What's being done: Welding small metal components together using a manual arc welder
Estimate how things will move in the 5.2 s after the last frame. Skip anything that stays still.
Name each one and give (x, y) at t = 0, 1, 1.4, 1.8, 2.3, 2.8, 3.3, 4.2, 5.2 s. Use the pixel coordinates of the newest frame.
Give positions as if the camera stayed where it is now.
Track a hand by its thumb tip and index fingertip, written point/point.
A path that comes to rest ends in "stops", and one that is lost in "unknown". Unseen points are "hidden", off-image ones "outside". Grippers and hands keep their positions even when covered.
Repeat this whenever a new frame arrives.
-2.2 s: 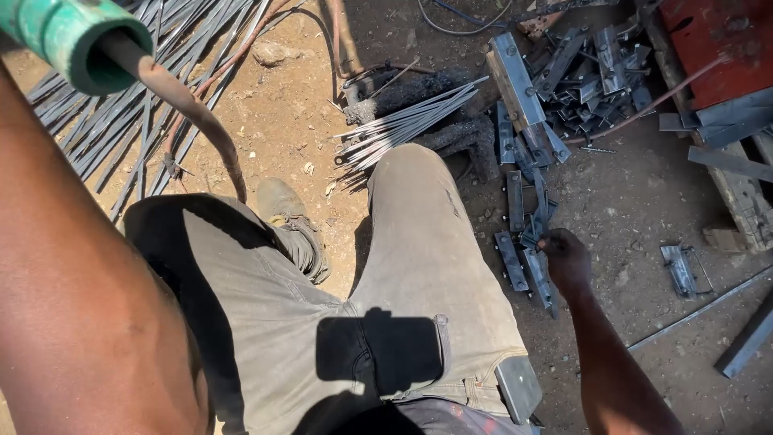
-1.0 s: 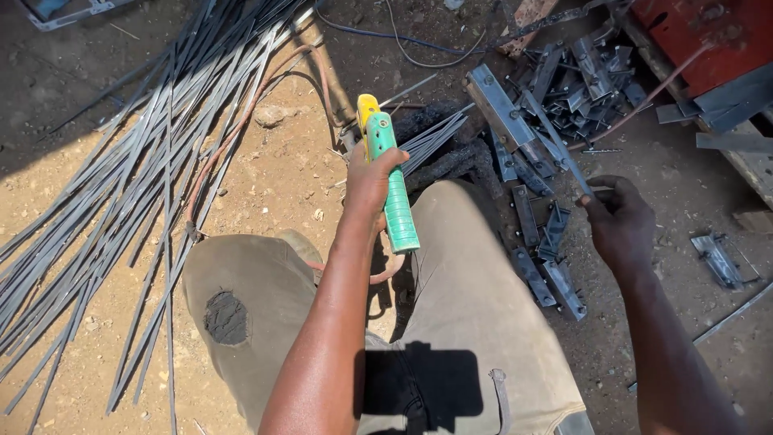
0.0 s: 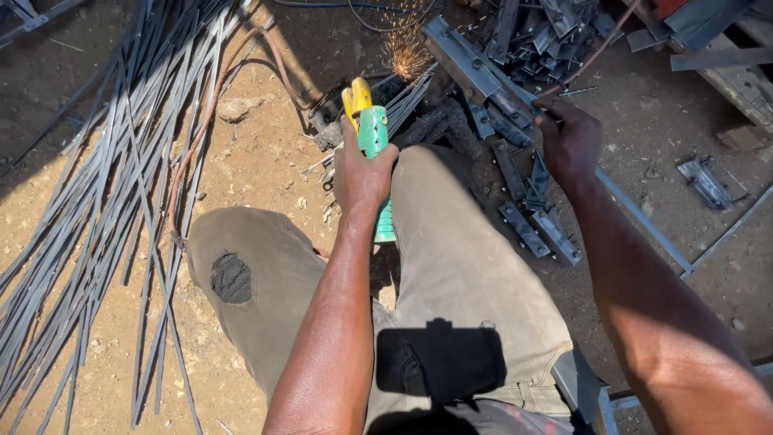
green and yellow electrode holder: (373, 135) (373, 157) (386, 158) (387, 158) (387, 158) (389, 158) (389, 155) (394, 155) (421, 186)
left hand: (393, 148)/(343, 113) (400, 169)/(333, 115) (411, 174)/(348, 119) (409, 171)/(348, 118) (410, 171)/(350, 117) (412, 173)/(350, 119) (412, 171)/(349, 114) (418, 175)/(357, 117) (440, 217)/(388, 142)
right hand: (541, 110)/(537, 98) (536, 116)/(536, 105) (537, 116)/(533, 106) (537, 116)/(533, 106) (536, 117)/(531, 107) (532, 116)/(530, 107) stops

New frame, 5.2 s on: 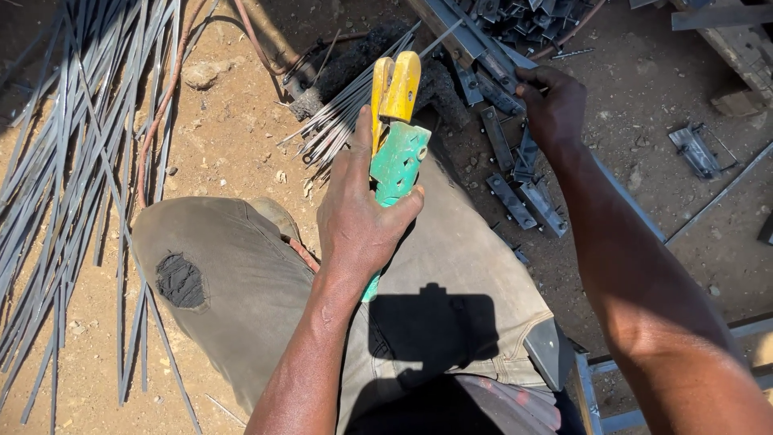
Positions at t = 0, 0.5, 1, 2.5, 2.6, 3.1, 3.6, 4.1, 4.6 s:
green and yellow electrode holder: (396, 160) (405, 161) (418, 166) (381, 88) (387, 100) (379, 94) (377, 107) (362, 131) (374, 131)
left hand: (417, 192)/(359, 109) (422, 197)/(370, 111) (430, 206)/(381, 114) (399, 129)/(335, 23) (400, 133)/(344, 33) (399, 128)/(338, 28) (396, 138)/(330, 47) (382, 155)/(337, 89) (388, 150)/(348, 87)

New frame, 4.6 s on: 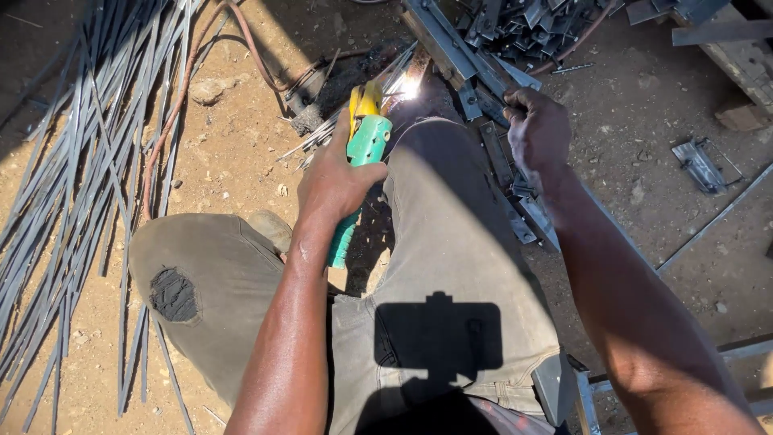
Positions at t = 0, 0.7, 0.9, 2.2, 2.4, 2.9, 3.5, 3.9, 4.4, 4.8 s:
green and yellow electrode holder: (366, 147) (363, 172) (383, 180) (398, 182) (399, 181) (405, 179) (411, 183) (419, 179) stops
left hand: (379, 167)/(341, 105) (376, 212)/(326, 114) (390, 221)/(351, 118) (403, 222)/(369, 123) (404, 222)/(370, 122) (409, 220)/(376, 119) (414, 224)/(385, 123) (426, 219)/(390, 119) (422, 220)/(389, 119) (420, 221)/(387, 119)

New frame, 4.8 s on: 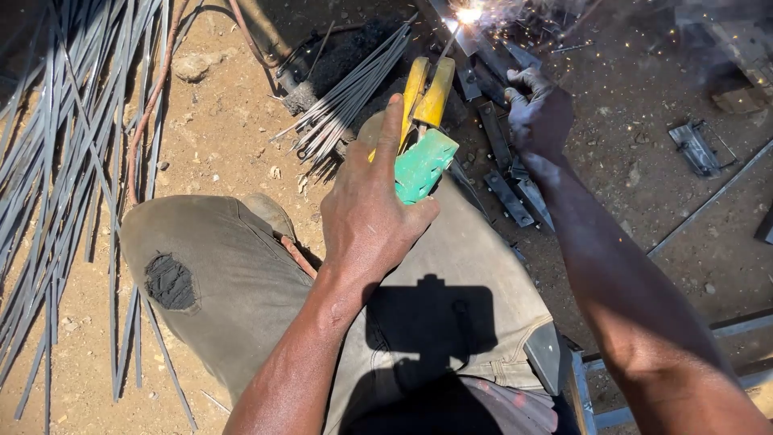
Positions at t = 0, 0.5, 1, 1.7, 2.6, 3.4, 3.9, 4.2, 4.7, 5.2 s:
green and yellow electrode holder: (423, 161) (367, 144) (326, 157) (326, 143) (324, 144) (306, 135) (282, 22) (322, 66) (349, 89) (356, 89)
long flat metal strip: (582, 174) (546, 146) (501, 36) (503, 38) (482, 88) (509, 113) (499, 68) (486, 58) (479, 48) (478, 49)
steel angle bracket with holes: (449, 27) (449, 27) (445, 26) (432, 7) outside stops
left hand: (425, 205)/(392, 97) (384, 189)/(318, 79) (350, 198)/(265, 95) (346, 189)/(272, 86) (343, 186)/(272, 87) (333, 165)/(255, 92) (316, 20)/outside (354, 70)/(271, 20) (379, 102)/(301, 46) (386, 102)/(310, 47)
right hand: (506, 90)/(508, 76) (547, 114)/(540, 114) (465, 69)/(464, 77) (481, 34)/(475, 57) (485, 93)/(475, 108) (501, 146)/(493, 140) (512, 100)/(502, 69) (501, 91)/(492, 64) (495, 79)/(489, 53) (495, 79)/(484, 64)

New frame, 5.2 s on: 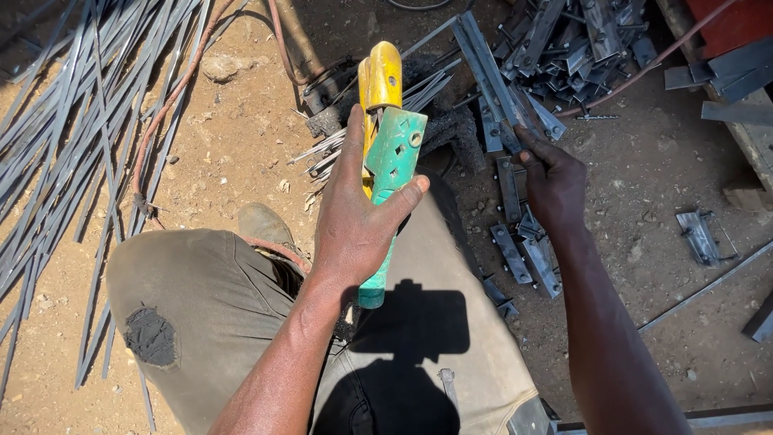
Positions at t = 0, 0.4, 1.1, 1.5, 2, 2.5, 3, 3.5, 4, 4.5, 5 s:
left hand: (422, 181)/(354, 108) (421, 179)/(355, 109) (421, 181)/(356, 112) (405, 172)/(349, 106) (413, 182)/(354, 99) (411, 185)/(349, 98) (406, 184)/(348, 97) (410, 186)/(352, 93) (420, 186)/(364, 89) stops

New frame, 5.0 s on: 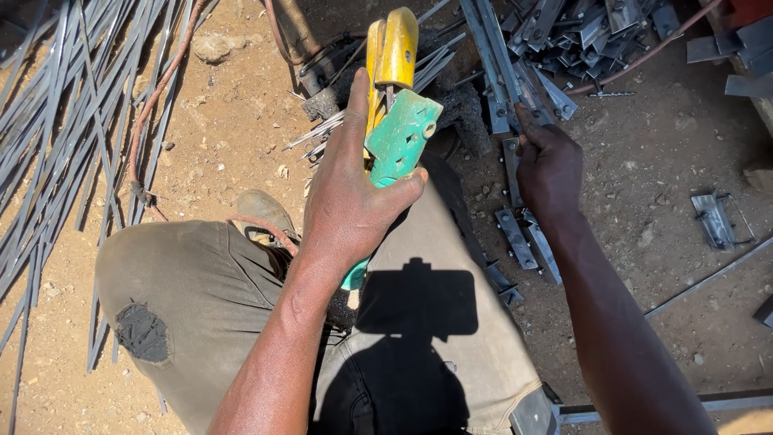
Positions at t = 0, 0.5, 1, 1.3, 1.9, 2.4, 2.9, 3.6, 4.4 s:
green and yellow electrode holder: (400, 139) (401, 136) (294, 111) (313, 145) (337, 170) (322, 168) (366, 150) (384, 153) (394, 148)
left hand: (417, 177)/(356, 69) (412, 178)/(356, 61) (326, 125)/(243, 59) (337, 162)/(265, 106) (360, 189)/(302, 129) (350, 171)/(291, 134) (388, 187)/(319, 82) (397, 187)/(336, 84) (408, 184)/(351, 80)
right hand: (526, 139)/(520, 112) (527, 141)/(513, 142) (526, 138)/(517, 116) (525, 138)/(516, 110) stops

